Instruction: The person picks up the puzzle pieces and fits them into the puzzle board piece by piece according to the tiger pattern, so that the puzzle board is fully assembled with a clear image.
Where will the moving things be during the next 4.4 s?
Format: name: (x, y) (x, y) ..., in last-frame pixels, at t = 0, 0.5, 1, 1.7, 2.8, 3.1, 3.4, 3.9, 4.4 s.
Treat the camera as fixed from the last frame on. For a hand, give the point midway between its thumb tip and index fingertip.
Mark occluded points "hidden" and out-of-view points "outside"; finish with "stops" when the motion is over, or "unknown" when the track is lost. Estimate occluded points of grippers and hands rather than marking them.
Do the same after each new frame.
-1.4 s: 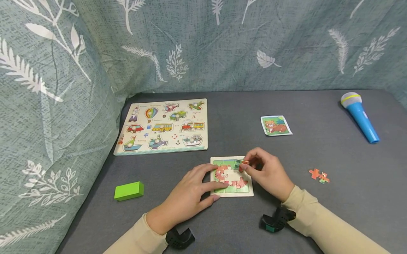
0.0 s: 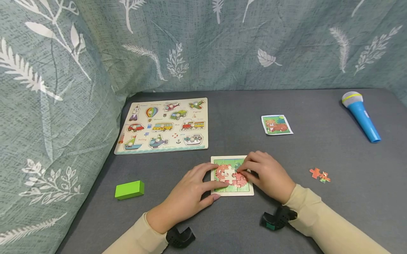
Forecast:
orange jigsaw piece with green and white patches: (320, 175) (320, 175) (296, 171) (265, 166) (231, 169) (229, 172) (229, 173) stops

